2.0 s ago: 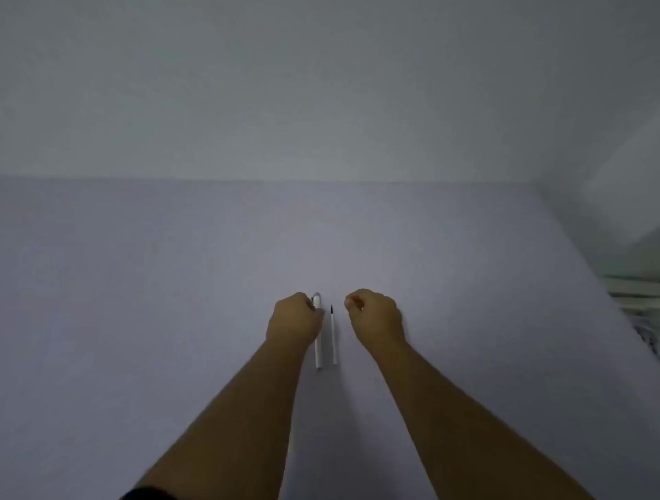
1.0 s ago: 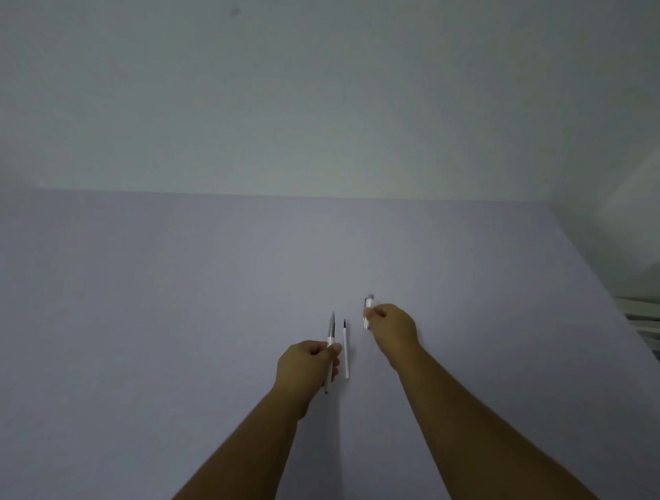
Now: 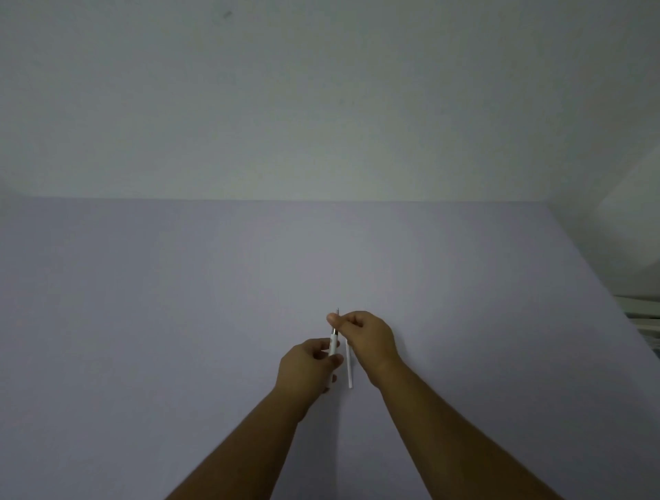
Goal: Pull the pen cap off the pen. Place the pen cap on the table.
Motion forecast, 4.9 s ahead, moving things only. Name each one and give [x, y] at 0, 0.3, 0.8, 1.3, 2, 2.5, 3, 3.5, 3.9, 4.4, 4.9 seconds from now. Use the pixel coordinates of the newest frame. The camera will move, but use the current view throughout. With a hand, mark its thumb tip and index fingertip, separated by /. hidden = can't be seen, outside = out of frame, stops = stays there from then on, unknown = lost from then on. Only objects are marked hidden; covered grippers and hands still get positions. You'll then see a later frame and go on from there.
white pen barrel: [332, 360] [334, 361] [335, 358] [333, 362] [338, 364] [338, 363] [339, 362] [336, 362] [333, 365] [333, 354] [339, 333]
silver pen tip section: [336, 322] [339, 320] [344, 316] [341, 319] [347, 319] [347, 319] [353, 305] [391, 294] [374, 339] [367, 340] [367, 340]
clear ink cartridge with yellow band: hidden hidden hidden hidden hidden hidden [357, 337] [398, 281] [398, 281] [398, 281] [396, 291]
left hand: [338, 352]/[336, 341] [336, 353]/[345, 355] [337, 348]/[345, 350] [336, 351]/[342, 353] [341, 352]/[348, 355] [340, 351]/[347, 355] [343, 354]/[348, 355] [339, 356]/[345, 354] [336, 360]/[340, 358] [335, 348]/[339, 344] [341, 327]/[345, 324]
right hand: [329, 313]/[335, 330] [331, 315]/[331, 322] [333, 313]/[334, 316] [339, 308]/[332, 309] [338, 314]/[338, 307] [339, 311]/[337, 310] [354, 305]/[343, 293] [390, 288]/[385, 278] [376, 337]/[370, 336] [385, 318]/[383, 320] [407, 275]/[399, 273]

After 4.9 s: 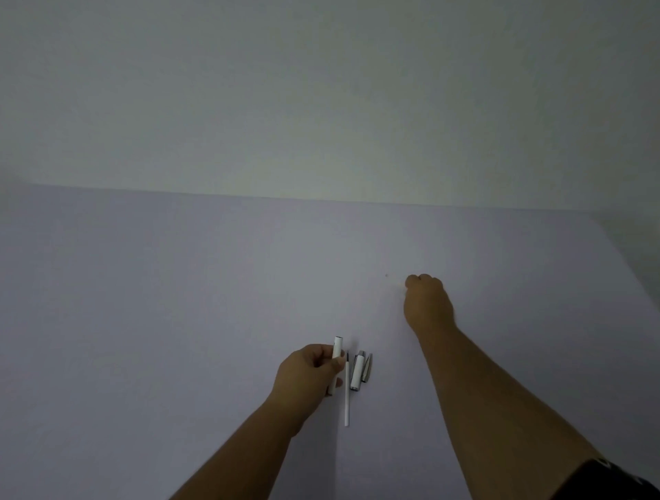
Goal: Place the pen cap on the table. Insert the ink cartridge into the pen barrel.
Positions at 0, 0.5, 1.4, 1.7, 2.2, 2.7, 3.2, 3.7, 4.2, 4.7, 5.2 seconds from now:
white pen barrel: [335, 364] [335, 368] [325, 387] [322, 387] [310, 390] [314, 399] [323, 402] [327, 402] [317, 397] [312, 391] [312, 388]
silver pen tip section: [367, 368] [367, 368] [367, 368] [367, 368] [367, 368] [367, 368] [367, 368] [367, 368] [367, 368] [368, 368] [372, 327]
white ink cartridge: [346, 390] [346, 390] [346, 390] [346, 390] [344, 398] [364, 353] [365, 364] [346, 389] [333, 377] [329, 369] [330, 366]
clear ink cartridge with yellow band: [399, 341] [400, 337] [384, 372] stops
left hand: [339, 355]/[343, 352] [341, 359]/[346, 357] [332, 375]/[332, 370] [329, 376]/[327, 370] [316, 381]/[314, 373] [322, 395]/[323, 382] [332, 402]/[331, 388] [337, 401]/[334, 382] [324, 399]/[326, 389] [319, 391]/[319, 381] [319, 387]/[319, 375]
right hand: [422, 294]/[413, 290] [404, 329]/[395, 329] [382, 373]/[379, 375] [369, 373]/[375, 386] [349, 400]/[354, 399] [362, 359]/[356, 359] [361, 371]/[355, 374] [349, 371]/[345, 383] [382, 356]/[381, 362] [376, 360]/[382, 360] [372, 325]/[369, 319]

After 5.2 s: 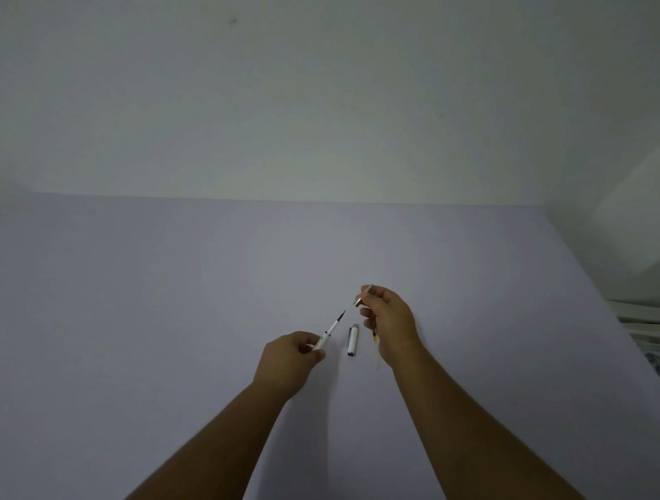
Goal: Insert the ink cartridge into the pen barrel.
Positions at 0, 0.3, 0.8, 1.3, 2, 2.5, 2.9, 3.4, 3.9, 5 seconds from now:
white pen barrel: [316, 349] [320, 347] [326, 352] [330, 353] [336, 358] stops
silver pen tip section: [363, 296] [356, 301] [363, 304] [352, 324] [358, 328] stops
left hand: [322, 348]/[321, 340] [326, 346]/[324, 338] [331, 351]/[330, 342] [337, 351]/[333, 339] [343, 356]/[341, 345] [345, 357]/[342, 348] [344, 354]/[342, 346] [346, 355]/[345, 350] stops
right hand: [363, 295]/[360, 290] [355, 298]/[354, 293] [364, 300]/[363, 295] [341, 323]/[345, 325] [346, 324]/[356, 339] [343, 329]/[365, 344] [357, 324]/[349, 329] [351, 323]/[363, 338] [351, 321]/[348, 328] [350, 324]/[347, 329]

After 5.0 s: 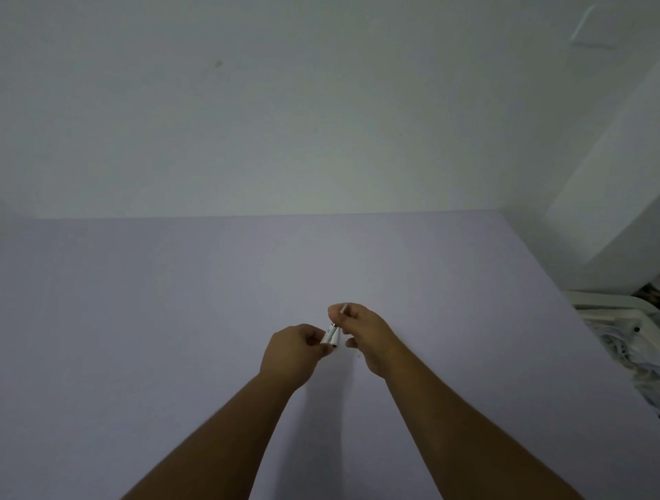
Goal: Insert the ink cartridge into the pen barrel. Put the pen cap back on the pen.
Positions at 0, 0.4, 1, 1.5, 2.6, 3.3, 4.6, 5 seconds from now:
white pen barrel: [322, 344] [320, 344] [321, 342] [325, 339] [300, 342] [313, 340] [317, 349] [321, 352]
white pen cap with clip: [336, 335] [336, 335] [336, 335] [336, 335] [336, 328] [336, 292] [321, 316] [323, 323]
silver pen tip section: [340, 315] [340, 315] [339, 315] [343, 312] [308, 311] [325, 310] hidden hidden
left hand: [330, 341]/[328, 338] [329, 339]/[325, 335] [330, 340]/[326, 337] [333, 337]/[330, 333] [308, 339]/[303, 335] [323, 337]/[317, 333] [325, 342]/[318, 341] [331, 347]/[321, 339]
right hand: [329, 311]/[327, 317] [331, 315]/[327, 314] [333, 312]/[331, 316] [329, 306]/[335, 319] [335, 328]/[340, 320] [331, 291]/[333, 286] [359, 325]/[356, 330] [356, 341]/[353, 337]

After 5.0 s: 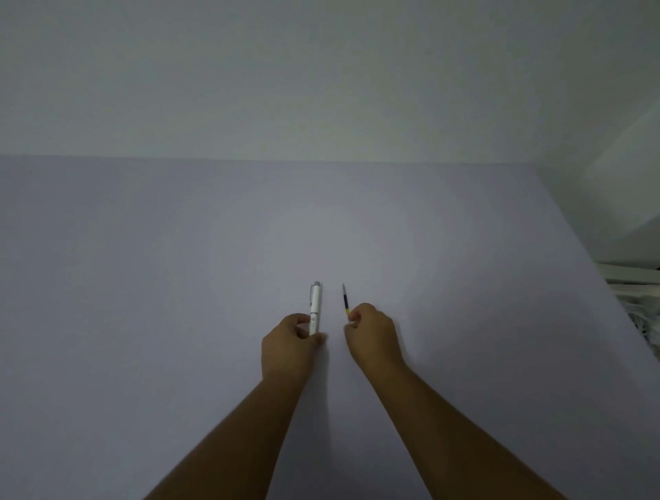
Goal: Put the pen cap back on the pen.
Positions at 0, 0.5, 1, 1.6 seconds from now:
clear ink cartridge with yellow band: [348, 311] [332, 319] stops
left hand: [324, 329]/[313, 319] [321, 328]/[306, 316] [319, 325]/[306, 316] [305, 318]/[296, 313]
right hand: [355, 322]/[351, 316] [335, 329]/[334, 325] [336, 327]/[334, 325] [338, 318]/[338, 324]

